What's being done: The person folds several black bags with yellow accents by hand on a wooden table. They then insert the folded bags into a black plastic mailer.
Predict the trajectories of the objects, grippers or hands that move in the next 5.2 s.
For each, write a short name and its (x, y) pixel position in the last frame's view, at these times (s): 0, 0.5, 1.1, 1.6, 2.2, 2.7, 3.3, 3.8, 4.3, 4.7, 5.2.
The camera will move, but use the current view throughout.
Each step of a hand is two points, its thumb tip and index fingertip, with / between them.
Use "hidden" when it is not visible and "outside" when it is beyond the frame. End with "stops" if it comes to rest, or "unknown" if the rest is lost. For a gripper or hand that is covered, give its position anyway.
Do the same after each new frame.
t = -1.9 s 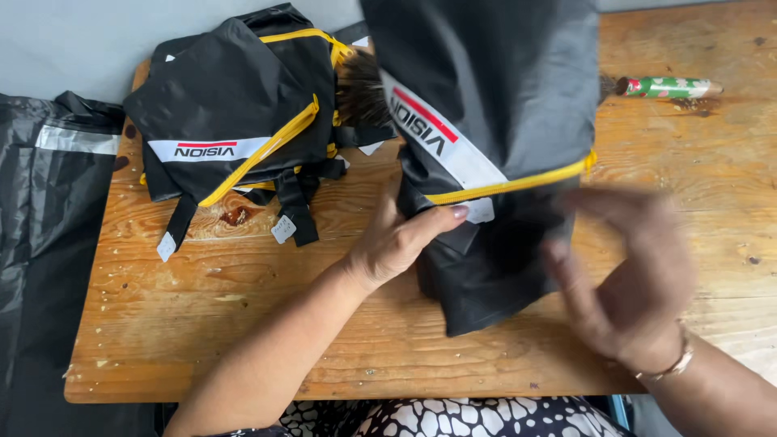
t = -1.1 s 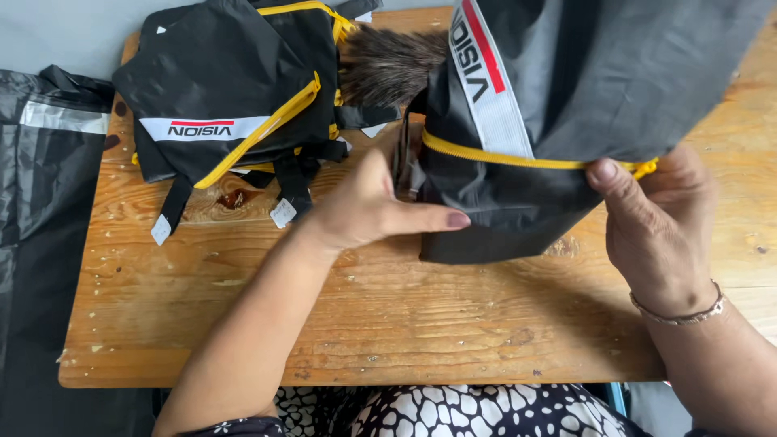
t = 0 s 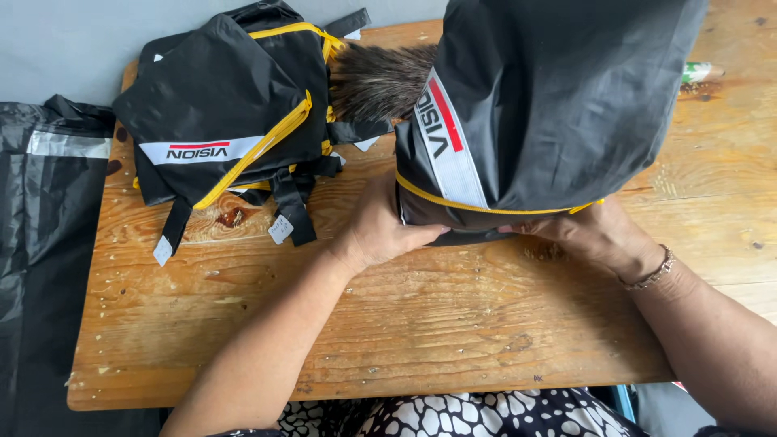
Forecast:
black VISION bag with yellow zipper: (540, 127) (533, 124) (544, 121) (538, 118) (528, 119) (520, 159) (507, 160) (517, 158) (500, 166) (494, 152) (515, 129)
left hand: (449, 225)/(436, 205) (464, 219)/(439, 185) (470, 247)/(450, 143) (456, 213)/(431, 158) (468, 217)/(429, 155) (459, 223)/(458, 179) (452, 209)/(423, 216) (434, 189)/(424, 185) (445, 205)/(439, 227) (485, 241)/(453, 153) (468, 212)/(454, 201)
right hand: (510, 231)/(507, 208) (510, 239)/(509, 200) (553, 198)/(556, 179) (553, 200)/(553, 185) (548, 210)/(549, 173) (539, 219)/(535, 173) (549, 199)/(533, 149) (545, 186)/(537, 131) (539, 182)/(535, 138) (543, 192)/(535, 151) (576, 226)/(581, 122)

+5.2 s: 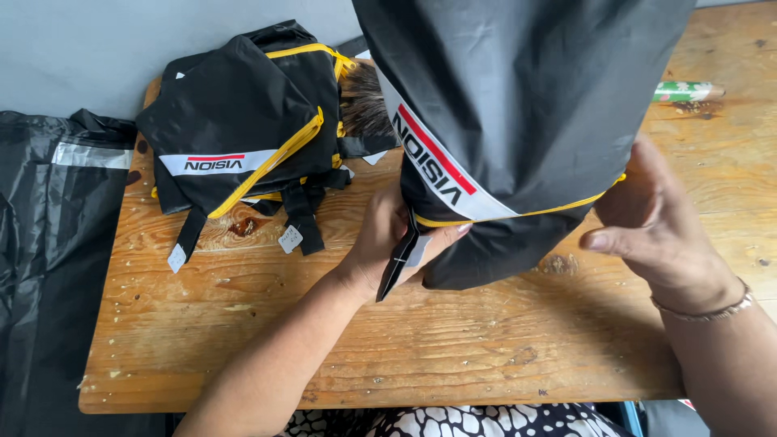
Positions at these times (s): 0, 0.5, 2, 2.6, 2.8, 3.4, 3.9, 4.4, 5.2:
black VISION bag with yellow zipper: (516, 146) (528, 149) (484, 162) (498, 161) (496, 162) (518, 144) (488, 133) (484, 146) (504, 136)
left hand: (471, 224)/(457, 214) (464, 230)/(441, 210) (468, 205)/(452, 177) (458, 213)/(457, 178) (459, 213)/(456, 166) (482, 235)/(457, 184) (450, 201)/(436, 156) (439, 192)/(430, 166) (460, 218)/(434, 167)
right hand: (576, 239)/(580, 139) (577, 231)/(569, 211) (506, 226)/(503, 171) (533, 213)/(512, 175) (535, 212)/(512, 179) (540, 213)/(536, 158) (528, 230)/(509, 193) (529, 227)/(516, 184) (541, 221)/(518, 192)

